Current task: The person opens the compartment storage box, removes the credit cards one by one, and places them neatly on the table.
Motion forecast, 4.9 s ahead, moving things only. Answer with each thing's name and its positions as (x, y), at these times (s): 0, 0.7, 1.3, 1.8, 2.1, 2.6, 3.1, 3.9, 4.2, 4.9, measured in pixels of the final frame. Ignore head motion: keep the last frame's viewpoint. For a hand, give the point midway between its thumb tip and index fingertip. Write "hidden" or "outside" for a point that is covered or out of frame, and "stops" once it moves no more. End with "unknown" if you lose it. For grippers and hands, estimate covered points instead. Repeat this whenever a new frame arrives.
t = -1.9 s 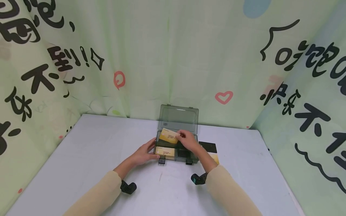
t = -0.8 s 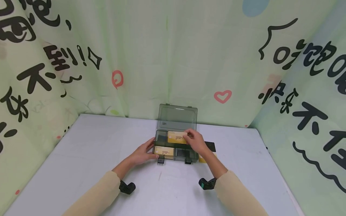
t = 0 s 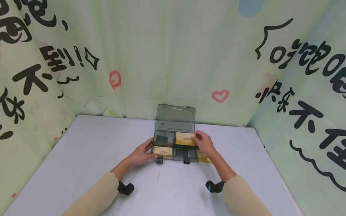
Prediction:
yellow credit card: (185, 139) (196, 140) (205, 142) (214, 144) (219, 145) (224, 147) stops
right hand: (195, 136) (206, 137) (215, 137) (223, 138) (228, 140) (233, 142) (229, 143) (223, 140) (218, 139) (208, 139)

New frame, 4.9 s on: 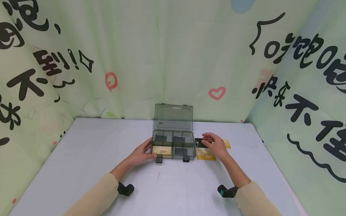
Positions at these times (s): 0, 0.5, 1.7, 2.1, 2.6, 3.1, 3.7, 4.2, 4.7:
yellow credit card: (162, 151) (162, 151) (162, 151) (162, 151) (162, 151) (162, 150) (162, 150) (163, 148) (166, 144)
right hand: (206, 137) (196, 139) (178, 146) (174, 147) (171, 147) (172, 146) (174, 149) (175, 146) (178, 142)

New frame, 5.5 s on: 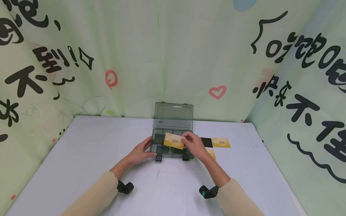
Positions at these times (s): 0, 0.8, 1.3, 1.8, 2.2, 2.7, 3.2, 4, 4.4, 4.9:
yellow credit card: (174, 141) (184, 142) (189, 142) (198, 144) (206, 146) (215, 149) (223, 153) stops
right hand: (186, 138) (195, 138) (200, 139) (208, 140) (216, 141) (225, 145) (233, 147) stops

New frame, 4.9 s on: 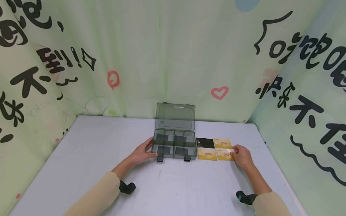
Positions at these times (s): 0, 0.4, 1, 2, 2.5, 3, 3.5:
left hand: (161, 144) (161, 144) (161, 143) (160, 133) unknown
right hand: (235, 150) (233, 150) (225, 144) (206, 137) (200, 132) (199, 129) (198, 129)

